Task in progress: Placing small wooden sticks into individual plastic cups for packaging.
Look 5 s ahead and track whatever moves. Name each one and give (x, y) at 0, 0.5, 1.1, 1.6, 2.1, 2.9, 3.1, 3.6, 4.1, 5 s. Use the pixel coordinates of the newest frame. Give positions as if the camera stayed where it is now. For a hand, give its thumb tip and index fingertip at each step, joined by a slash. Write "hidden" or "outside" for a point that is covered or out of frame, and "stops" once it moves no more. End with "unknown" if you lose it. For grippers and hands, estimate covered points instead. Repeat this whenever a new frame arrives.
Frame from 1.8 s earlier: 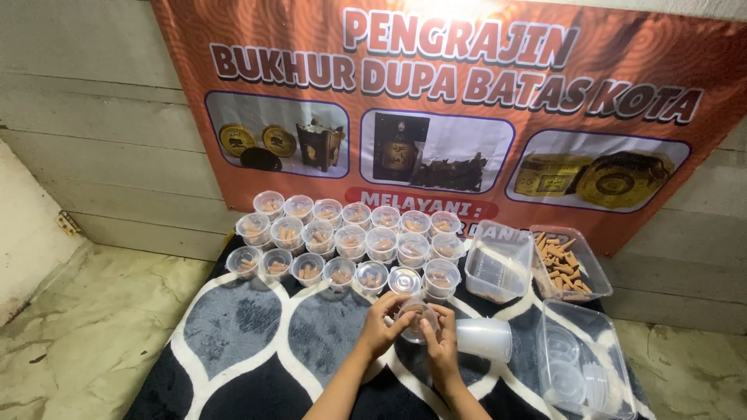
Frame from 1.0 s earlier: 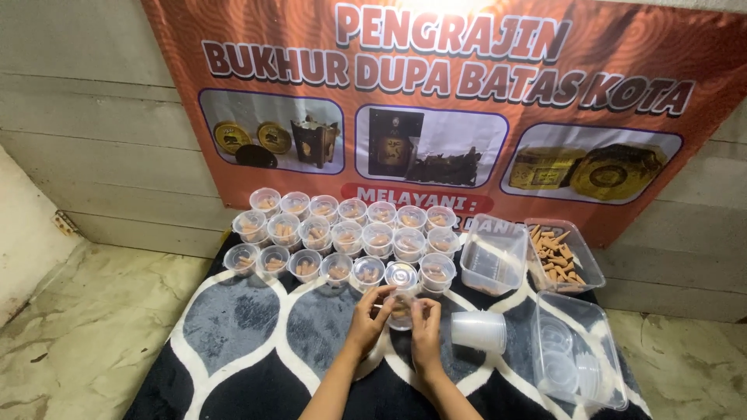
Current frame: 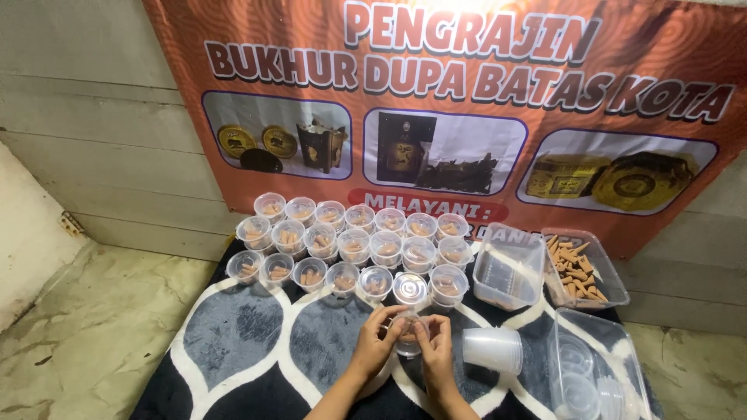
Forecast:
lidded clear plastic cup of incense cones: (407, 334) (414, 328) (413, 335) (420, 326) (412, 331) (410, 326) (406, 328) (403, 335) (405, 337) (408, 338)
left hand: (404, 322)/(408, 311) (416, 334)/(408, 311) (409, 327)/(410, 320) (414, 329)/(411, 316) (406, 323)/(407, 315) (404, 321)/(409, 304) (400, 321)/(410, 306) (394, 320)/(403, 311) (405, 321)/(411, 314) (407, 327)/(411, 312)
right hand: (418, 325)/(425, 322) (430, 325)/(427, 309) (421, 327)/(424, 313) (431, 325)/(433, 303) (418, 329)/(426, 313) (419, 329)/(428, 318) (410, 322)/(410, 307) (421, 328)/(421, 328) (414, 330)/(415, 316) (410, 331)/(410, 315)

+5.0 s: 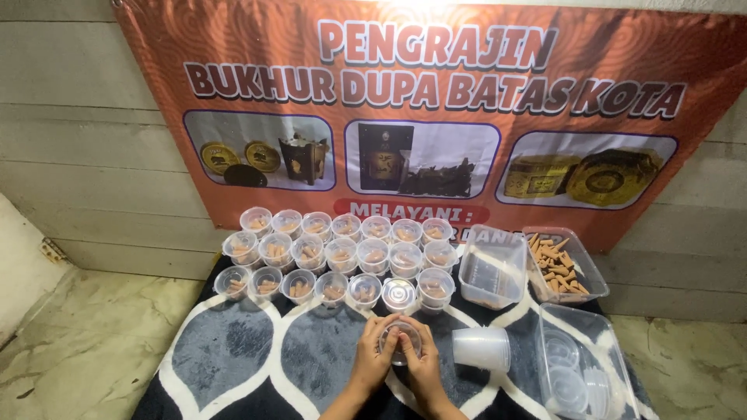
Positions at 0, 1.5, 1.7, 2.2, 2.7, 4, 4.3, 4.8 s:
lidded clear plastic cup of incense cones: (399, 342) (401, 306) (401, 297) (400, 292) stops
left hand: (397, 330)/(401, 316) (377, 328)/(381, 306) (385, 329)/(383, 302) (389, 331)/(389, 303) (396, 335)/(389, 299) (396, 335)/(386, 301) (396, 339)/(393, 310) (412, 344)/(412, 344)
right hand: (401, 335)/(400, 319) (404, 332)/(413, 318) (401, 335)/(414, 310) (399, 340)/(412, 306) (398, 341)/(410, 303) (396, 339)/(400, 314) (391, 341)/(393, 321) (399, 352)/(399, 328)

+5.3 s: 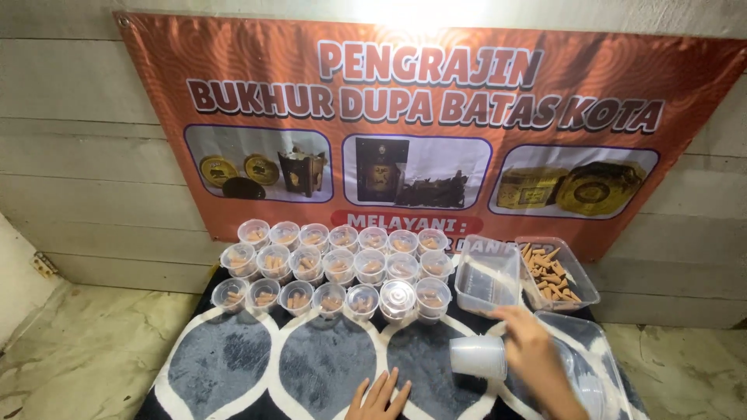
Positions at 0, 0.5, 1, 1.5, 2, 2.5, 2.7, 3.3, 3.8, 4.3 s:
clear plastic tub of incense cones: (556, 274) (554, 274) (568, 274) (539, 251) (493, 272) (493, 272) (503, 269) (533, 274) stops
left hand: (418, 416)/(412, 381) (422, 417)/(415, 379) outside/(414, 379) (424, 419)/(414, 379) (419, 411)/(414, 378) (423, 419)/(413, 379) outside/(412, 380) (447, 408)/(432, 358) (459, 375)/(457, 337) (456, 376)/(455, 342)
right hand: (513, 340)/(490, 313) (556, 309)/(555, 300) (578, 294)/(571, 292) (543, 290)/(537, 281) (507, 305)/(496, 295) (482, 305)/(475, 303) (503, 305)/(482, 278) (520, 285)/(517, 285) (469, 376)/(467, 336) (471, 381)/(469, 336)

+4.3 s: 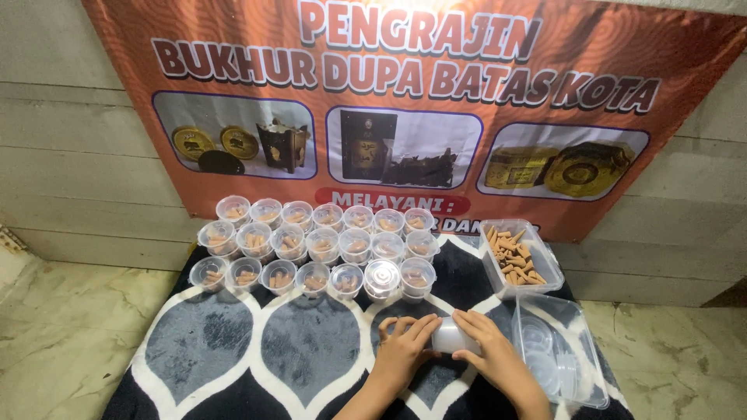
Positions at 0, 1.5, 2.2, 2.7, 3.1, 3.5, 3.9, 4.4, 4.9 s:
open clear plastic cup: (432, 335) (407, 338) (408, 337) (406, 337) (401, 334) stops
small brown incense cone: hidden hidden hidden (494, 259) (395, 333) (401, 341) stops
left hand: (438, 353)/(439, 321) (409, 363)/(398, 324) (410, 362)/(399, 324) (408, 361)/(398, 324) (407, 358)/(397, 321) stops
right hand: (453, 358)/(453, 315) (489, 249)/(492, 243) (490, 258)/(502, 264) (486, 260)/(489, 253) (405, 343)/(399, 341) (410, 355)/(408, 353) (438, 321)/(414, 309) (500, 262)/(502, 247) (486, 255)/(501, 260)

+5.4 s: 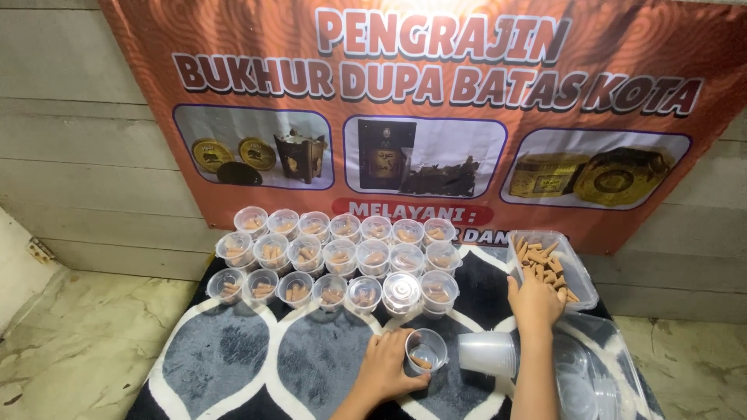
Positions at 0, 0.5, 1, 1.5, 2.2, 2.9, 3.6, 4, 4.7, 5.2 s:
small brown incense cone: hidden hidden hidden hidden hidden (524, 292) (426, 348) (420, 359) (424, 354) (424, 354)
right hand: (510, 277)/(524, 275) (511, 275)/(532, 269) (513, 276)/(535, 272) (518, 284)/(528, 288) (516, 296)/(525, 288) (531, 296)/(524, 291) (443, 348)/(436, 357) (437, 361)/(432, 364) (566, 298)/(554, 310) (525, 295)/(534, 304)

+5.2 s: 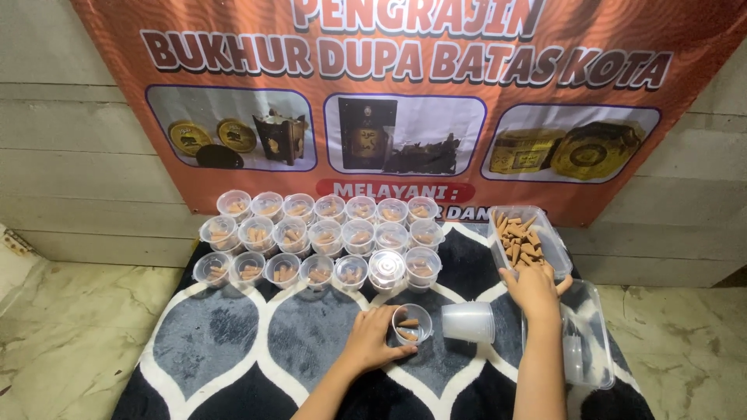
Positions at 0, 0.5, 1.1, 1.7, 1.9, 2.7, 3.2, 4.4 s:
small brown incense cone: hidden hidden (529, 268) (435, 308) (413, 315) (412, 326) stops
right hand: (504, 266)/(513, 274) (506, 271)/(515, 273) (538, 273)/(529, 271) (457, 303)/(441, 307) (436, 314)/(419, 320) (482, 256)/(475, 254) (499, 263)/(510, 268) (503, 272)/(512, 271)

